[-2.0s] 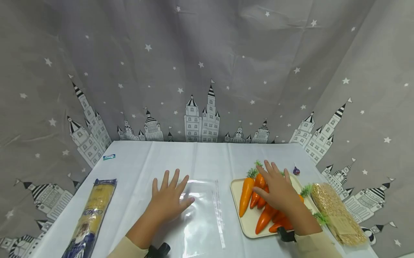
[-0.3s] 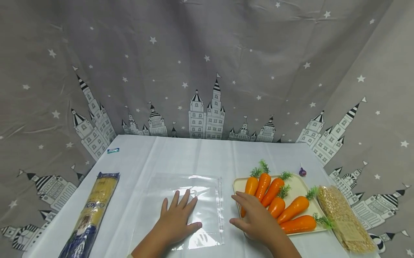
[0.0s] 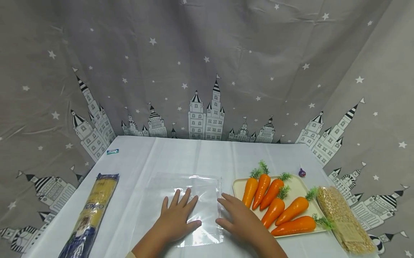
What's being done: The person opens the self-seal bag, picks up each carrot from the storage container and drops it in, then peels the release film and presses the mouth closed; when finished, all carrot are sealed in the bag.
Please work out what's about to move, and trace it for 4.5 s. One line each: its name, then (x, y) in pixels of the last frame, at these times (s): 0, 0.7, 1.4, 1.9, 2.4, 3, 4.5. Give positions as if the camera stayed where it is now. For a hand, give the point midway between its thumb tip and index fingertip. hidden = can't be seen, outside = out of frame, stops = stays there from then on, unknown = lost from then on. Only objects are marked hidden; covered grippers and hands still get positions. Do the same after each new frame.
right hand: (209, 209) (204, 218) (204, 218) (204, 218) (214, 209) (249, 200) (289, 223)

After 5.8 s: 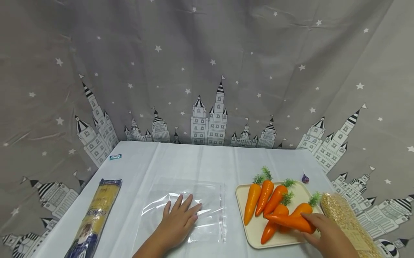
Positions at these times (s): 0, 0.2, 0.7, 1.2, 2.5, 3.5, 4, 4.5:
orange carrot with green top: (291, 221) (286, 218) (262, 211) (249, 208) (229, 212) (216, 215) (209, 216) (204, 218)
right hand: (290, 224) (283, 220) (262, 212) (248, 208) (227, 212) (215, 214) (208, 216) (204, 217)

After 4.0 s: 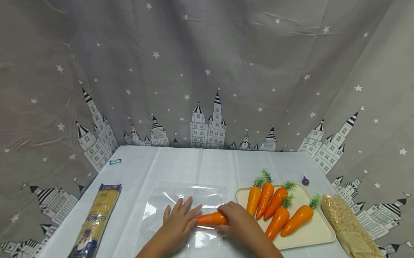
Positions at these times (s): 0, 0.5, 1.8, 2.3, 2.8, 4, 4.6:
orange carrot with green top: (210, 220) (204, 222) (199, 224) stops
right hand: (209, 220) (204, 221) (200, 224) (199, 223) (198, 224) (212, 215) (239, 210)

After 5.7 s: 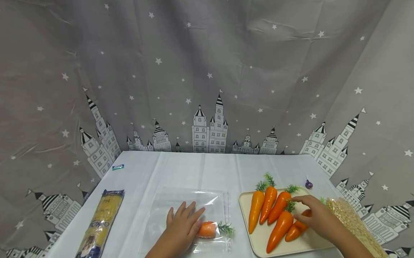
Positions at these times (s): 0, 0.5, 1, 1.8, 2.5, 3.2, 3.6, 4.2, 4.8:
orange carrot with green top: (300, 226) (300, 226) (302, 225) (302, 226) (302, 227) (300, 223) (295, 219) (285, 213) (273, 208)
right hand: (283, 208) (295, 207) (297, 215) (298, 220) (299, 223) (299, 220) (294, 216) (285, 211) (274, 206)

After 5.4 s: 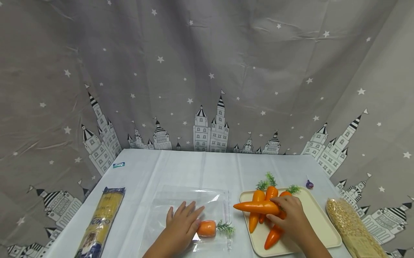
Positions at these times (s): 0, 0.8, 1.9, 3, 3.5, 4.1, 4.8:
orange carrot with green top: (259, 207) (238, 209) (218, 208) (207, 208) (203, 211) (202, 215) (201, 216)
right hand: (260, 206) (238, 207) (220, 206) (205, 208) (202, 209) (200, 212) (205, 208)

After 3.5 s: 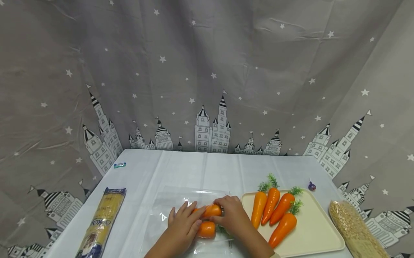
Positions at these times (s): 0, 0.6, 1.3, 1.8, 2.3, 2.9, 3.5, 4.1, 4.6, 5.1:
clear self-seal plastic bag: (188, 221) (188, 221) (188, 221) (188, 222) (189, 223) (193, 227) (207, 228) (208, 228) (207, 225) (212, 218)
orange carrot with green top: (199, 229) (199, 229) (199, 229) (199, 229) (201, 232) (205, 225) (216, 228) (216, 227) (214, 225) (218, 220)
orange carrot with green top: (204, 212) (203, 216) (202, 217) (201, 217) (201, 217) (201, 212) (203, 222) (203, 223) (201, 221) (205, 215)
right hand: (203, 210) (201, 214) (207, 209) (221, 213) (220, 249) (212, 229) (218, 215) (224, 208) (226, 206) (233, 195)

